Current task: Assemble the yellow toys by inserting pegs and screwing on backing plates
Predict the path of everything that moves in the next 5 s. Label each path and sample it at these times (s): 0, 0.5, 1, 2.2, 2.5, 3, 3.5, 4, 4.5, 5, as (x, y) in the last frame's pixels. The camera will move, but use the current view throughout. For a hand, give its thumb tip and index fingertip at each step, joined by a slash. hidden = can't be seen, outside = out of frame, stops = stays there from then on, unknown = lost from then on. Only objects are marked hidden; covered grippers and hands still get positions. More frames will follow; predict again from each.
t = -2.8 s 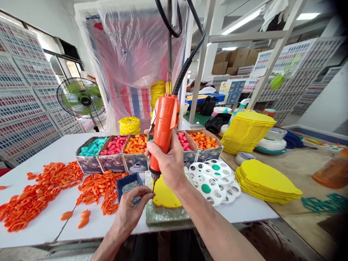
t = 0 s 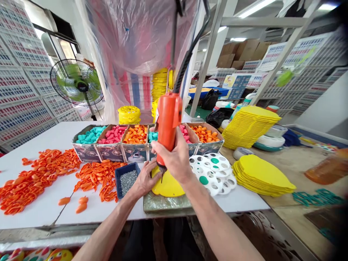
orange electric screwdriver: (168, 127) hidden hidden hidden hidden hidden (170, 88) (151, 89) stops
yellow toy with colored pegs and backing plate: (168, 183) (175, 178) (175, 175) (139, 168) (138, 169) (137, 168) (134, 168) (135, 170) (140, 179) (133, 204)
left hand: (163, 174)/(165, 166) (161, 180)/(160, 164) (178, 194)/(177, 172) (128, 169)/(131, 165) (127, 171)/(129, 166) (127, 171)/(129, 166) (124, 172)/(125, 165) (124, 173)/(125, 166) (131, 178)/(132, 169) (127, 189)/(128, 184)
right hand: (152, 144)/(157, 130) (197, 132)/(203, 118) (199, 132)/(203, 118) (185, 134)/(190, 124) (185, 134)/(189, 123) (183, 127)/(189, 116) (165, 112)/(168, 108) (167, 120)/(171, 110) (160, 163)/(156, 160) (157, 185)/(152, 175)

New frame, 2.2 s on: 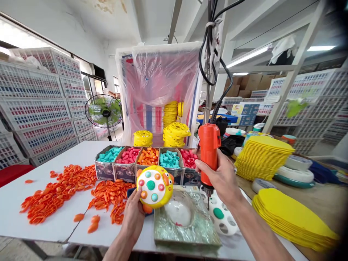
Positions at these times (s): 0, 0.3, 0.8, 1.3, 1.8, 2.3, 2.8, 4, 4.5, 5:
orange electric screwdriver: (209, 152) (205, 153) (201, 147) (182, 129) (170, 128) stops
yellow toy with colored pegs and backing plate: (154, 186) (153, 187) (152, 187) (150, 188) (150, 189) (156, 196) (151, 219) outside hidden hidden
left hand: (143, 188)/(146, 184) (142, 189)/(144, 185) (141, 190)/(144, 185) (139, 190)/(140, 184) (139, 192)/(140, 185) (146, 196)/(147, 188) (142, 207)/(142, 202) outside unknown
right hand: (195, 159)/(199, 150) (195, 159)/(198, 150) (193, 152)/(197, 144) (178, 138)/(180, 135) (179, 145)/(183, 136) (173, 184)/(169, 181) (170, 206)/(165, 196) outside outside outside

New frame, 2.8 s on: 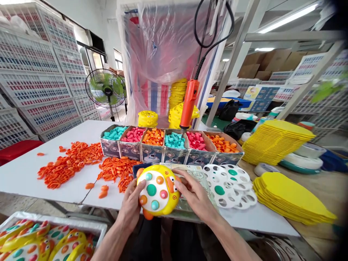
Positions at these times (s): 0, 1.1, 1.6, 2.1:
yellow toy with colored pegs and backing plate: (157, 191) outside hidden hidden
left hand: (149, 180)/(148, 176) outside unknown
right hand: (176, 180)/(171, 172) outside/(131, 260) outside outside

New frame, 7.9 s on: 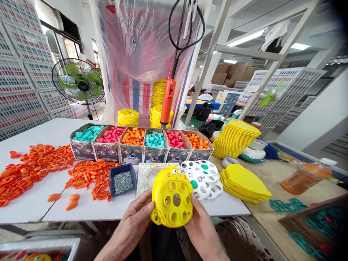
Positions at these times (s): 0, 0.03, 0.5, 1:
yellow toy shell with empty holes: (173, 198) (173, 197) (169, 207) (165, 209)
right hand: (193, 192)/(184, 185) (193, 192)/(185, 185) (192, 201)/(186, 188) (189, 203)/(182, 191)

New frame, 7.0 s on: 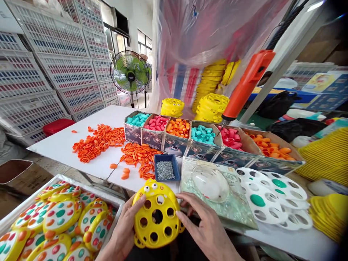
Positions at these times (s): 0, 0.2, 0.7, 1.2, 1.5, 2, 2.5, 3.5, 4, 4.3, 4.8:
yellow toy shell with empty holes: (157, 214) (154, 214) (133, 215) (129, 214) (124, 216) (110, 216) (103, 215) (108, 214) stops
left hand: (147, 194)/(150, 190) (145, 195)/(147, 189) (124, 199)/(125, 194) (120, 199)/(124, 192) (117, 201)/(122, 195) (105, 203)/(109, 197) (98, 202)/(102, 198) (100, 202)/(104, 197) stops
right hand: (179, 209)/(175, 197) (177, 209)/(173, 197) (153, 196)/(148, 188) (144, 197)/(139, 187) (139, 194)/(134, 185) (125, 173)/(122, 168) (110, 170)/(108, 171) (135, 161)/(131, 155) (136, 155)/(138, 154) (132, 157)/(130, 157) (136, 159)/(133, 160)

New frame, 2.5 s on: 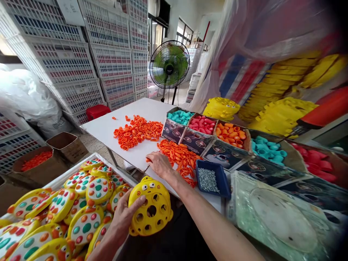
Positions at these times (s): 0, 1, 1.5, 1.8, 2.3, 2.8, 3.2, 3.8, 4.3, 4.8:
yellow toy shell with empty holes: (150, 207) (152, 207) (154, 206) (154, 207) (153, 208) (157, 210) (162, 210) (175, 216) (185, 232) (189, 232)
small orange plastic beak: hidden hidden hidden hidden hidden hidden (185, 161) (184, 192) (191, 198) (196, 202)
left hand: (148, 194)/(145, 188) (147, 193)/(145, 187) (150, 192)/(147, 185) (150, 192)/(148, 187) (149, 193)/(146, 187) (154, 194)/(150, 188) (158, 194)/(155, 186) (173, 200)/(169, 194) (184, 212)/(180, 203) (189, 213)/(183, 207)
right hand: (149, 161)/(146, 162) (173, 158)/(169, 151) (176, 152)/(177, 152) (172, 154)/(169, 153) (178, 157)/(174, 157) (185, 173)/(184, 174) (187, 168)/(183, 166) (186, 194)/(176, 192) (184, 203)/(187, 201) (194, 201)/(186, 199)

